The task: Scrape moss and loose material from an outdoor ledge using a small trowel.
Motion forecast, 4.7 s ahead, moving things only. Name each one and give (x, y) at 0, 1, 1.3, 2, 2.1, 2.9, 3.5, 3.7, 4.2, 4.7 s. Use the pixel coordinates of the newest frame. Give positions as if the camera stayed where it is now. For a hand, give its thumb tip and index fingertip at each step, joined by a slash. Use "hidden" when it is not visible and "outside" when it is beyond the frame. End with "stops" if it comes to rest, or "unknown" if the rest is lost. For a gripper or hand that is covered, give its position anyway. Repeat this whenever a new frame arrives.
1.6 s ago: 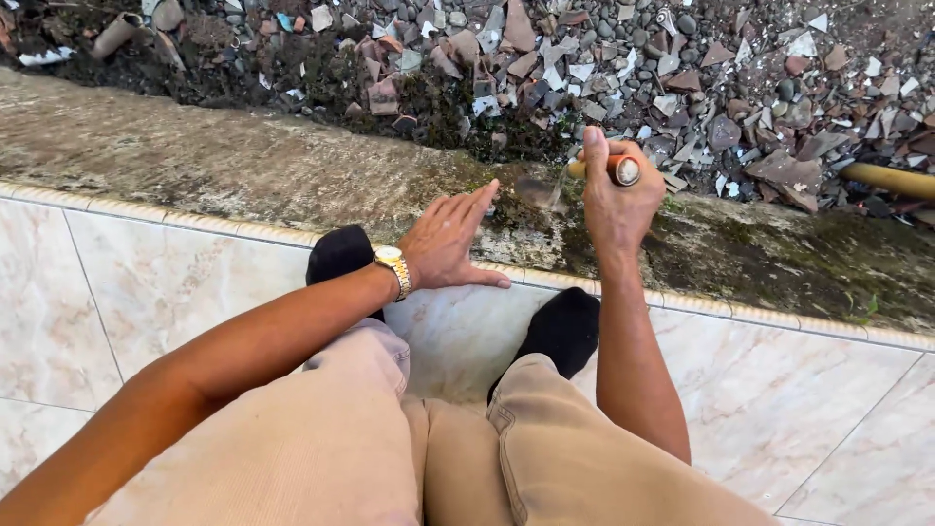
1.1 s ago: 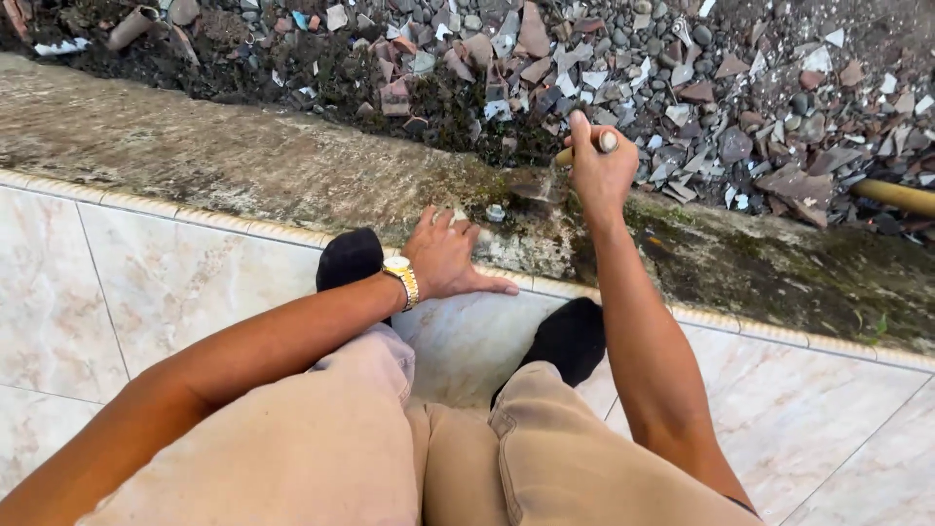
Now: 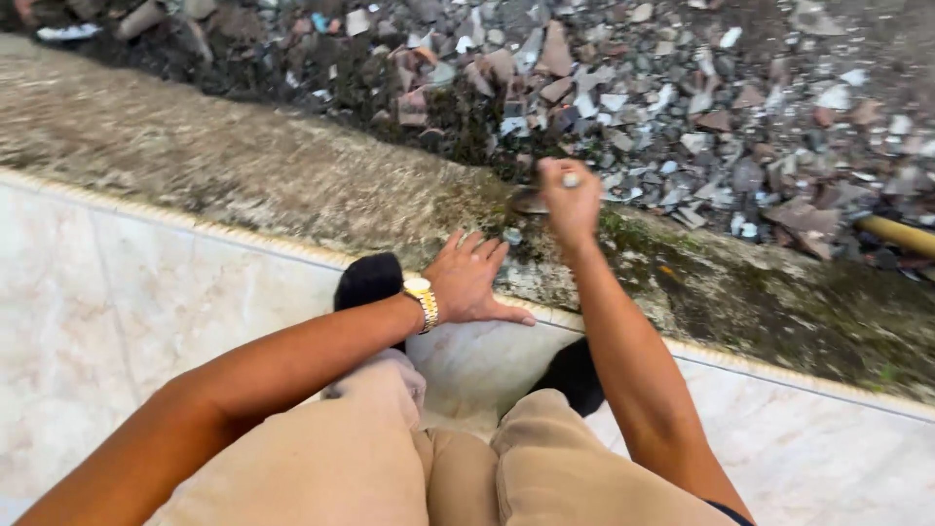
small trowel with orange and wood handle: (544, 190) (525, 192) (578, 175) (603, 253) (597, 253) (725, 232) (657, 199) (677, 219) (646, 244) (639, 260)
left hand: (527, 327)/(497, 243) (524, 321)/(498, 245) (527, 320)/(501, 241) (526, 317)/(505, 238) (526, 318)/(508, 238) (544, 292)/(530, 229) (571, 325)/(567, 259) (562, 346)/(563, 284) (543, 322)/(540, 242) (542, 320)/(533, 211)
right hand: (540, 161)/(541, 171) (523, 168)/(526, 177) (593, 147)/(591, 159) (624, 230)/(615, 239) (617, 227)/(611, 237) (822, 187)/(788, 204) (694, 127)/(690, 153) (742, 146)/(733, 179) (690, 193)/(683, 220) (728, 197)/(702, 224)

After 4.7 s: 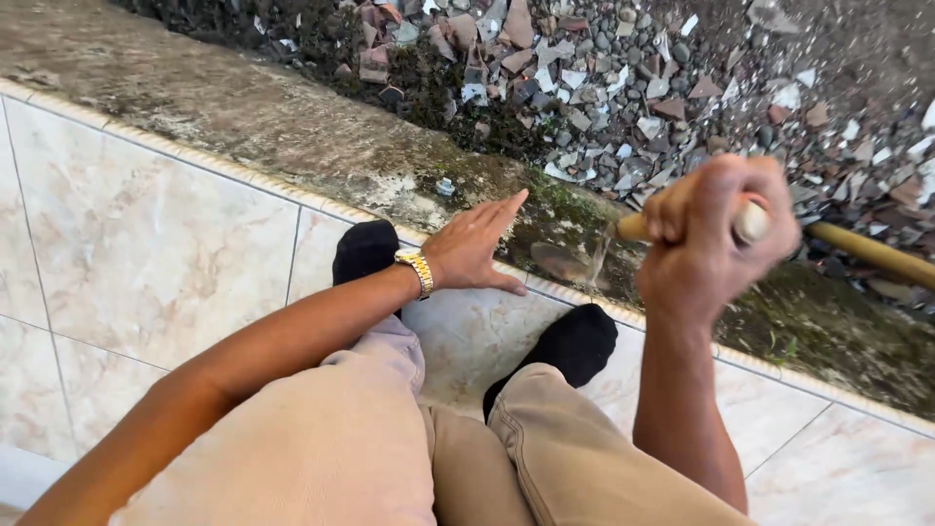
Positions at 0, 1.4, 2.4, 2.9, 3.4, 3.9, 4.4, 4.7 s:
small trowel with orange and wood handle: (631, 228) (583, 234) (607, 232) (580, 268) (603, 224) (593, 238) (566, 215) (571, 206)
left hand: (525, 295)/(522, 185) (528, 283)/(524, 180) (528, 290)/(527, 179) (508, 257)/(530, 174) (524, 283)/(531, 179) (520, 276)/(531, 176) (530, 295)/(532, 179) (527, 295)/(531, 180)
right hand: (725, 165)/(695, 194) (632, 187)/(619, 225) (688, 167)/(673, 204) (641, 224)/(624, 259) (672, 160)/(660, 202) (643, 187)/(633, 226) (611, 179)/(598, 206) (601, 166)/(589, 192)

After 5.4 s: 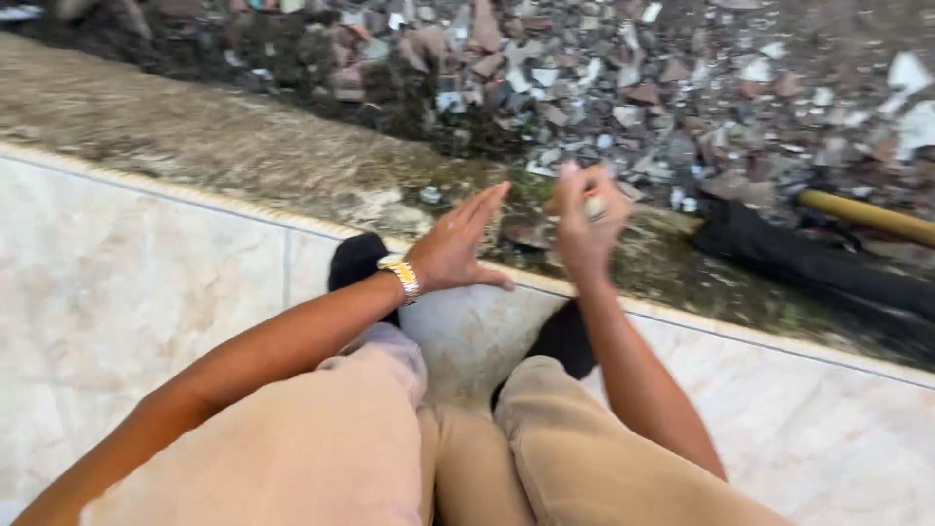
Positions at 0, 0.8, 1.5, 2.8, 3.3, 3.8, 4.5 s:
small trowel with orange and wood handle: (554, 216) (547, 174) (555, 152) (540, 140) (557, 129) (565, 220) (552, 169)
right hand: (571, 160)/(570, 190) (560, 121)/(560, 151) (563, 120)/(557, 137) (539, 102)/(545, 119) (570, 99)/(568, 112) (627, 156)/(613, 198) (567, 126)/(564, 158)

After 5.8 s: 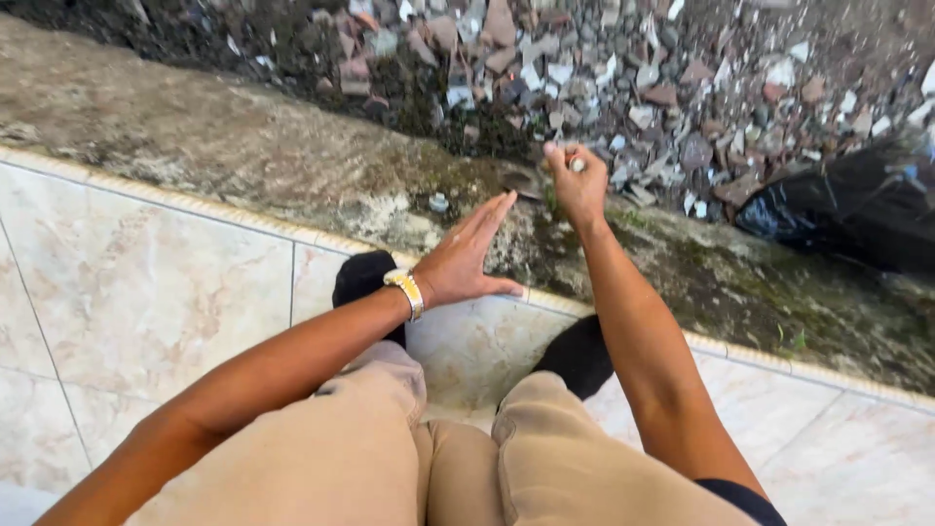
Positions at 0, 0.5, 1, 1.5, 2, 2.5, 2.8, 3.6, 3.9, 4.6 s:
small trowel with orange and wood handle: (548, 172) (559, 166) (522, 169) (534, 160) (508, 169) (450, 210) (541, 232) (489, 205) (488, 208) (530, 209)
left hand: (521, 291)/(511, 187) (519, 286)/(506, 188) (512, 303)/(504, 260) (496, 259)/(491, 230) (443, 188)/(417, 156) (408, 168)/(398, 124) (411, 170)/(408, 125) (427, 161)/(415, 132) (474, 234)/(472, 229) (468, 245)/(469, 232)
right hand: (553, 142)/(553, 154) (573, 141)/(567, 156) (537, 155)/(537, 162) (551, 178)/(555, 166) (531, 194)/(529, 180) (482, 240)/(478, 216) (574, 252)/(571, 244) (502, 227)/(511, 227) (504, 226)/(508, 222) (548, 235)/(544, 238)

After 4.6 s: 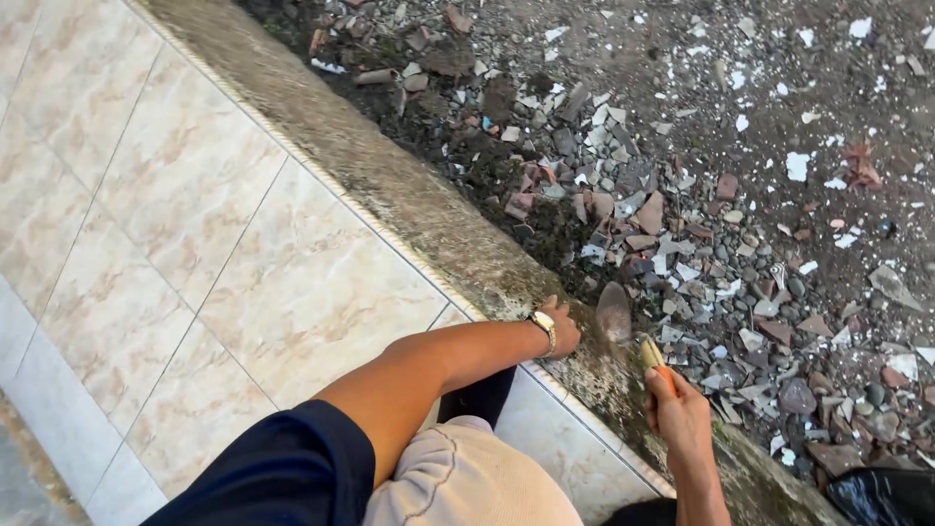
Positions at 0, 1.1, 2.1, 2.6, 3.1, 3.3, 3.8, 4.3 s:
small trowel with orange and wood handle: (641, 345) (642, 366) (753, 313) (757, 398) (728, 411) (720, 401) (683, 381) (687, 357)
left hand: (561, 351)/(564, 342) (614, 375)/(621, 321) (598, 325)/(599, 316) (600, 330)/(602, 321) (601, 331)/(602, 322) (596, 332)/(598, 324) (599, 333)/(604, 326) (602, 333)/(606, 323)
right hand: (651, 374)/(643, 376) (653, 376)/(661, 366) (730, 324)/(762, 316) (846, 366)/(827, 387) (795, 381)/(783, 403) (781, 379)/(768, 405) (718, 351)/(707, 368) (707, 337)/(695, 352)

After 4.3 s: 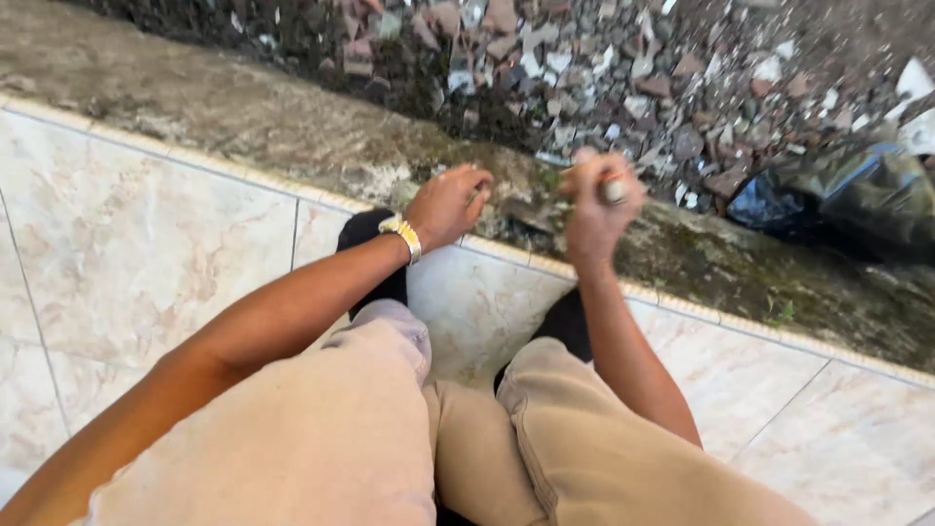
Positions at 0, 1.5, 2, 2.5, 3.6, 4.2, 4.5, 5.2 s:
small trowel with orange and wood handle: (567, 190) (599, 177) (571, 177) (578, 158) (571, 154) (566, 147) (565, 148) (563, 164)
left hand: (486, 198)/(487, 185) (485, 203)/(489, 186) (490, 204)/(492, 191) (514, 231)/(509, 194) (509, 227)/(504, 192) (506, 220)/(502, 186) (505, 219)/(501, 189) (500, 209)/(498, 184)
right hand: (579, 160)/(573, 181) (610, 127)/(610, 158) (586, 142)/(585, 165) (578, 129)/(576, 142) (570, 125)/(573, 132) (561, 151)/(568, 149) (555, 154)/(563, 150) (556, 165)/(560, 166)

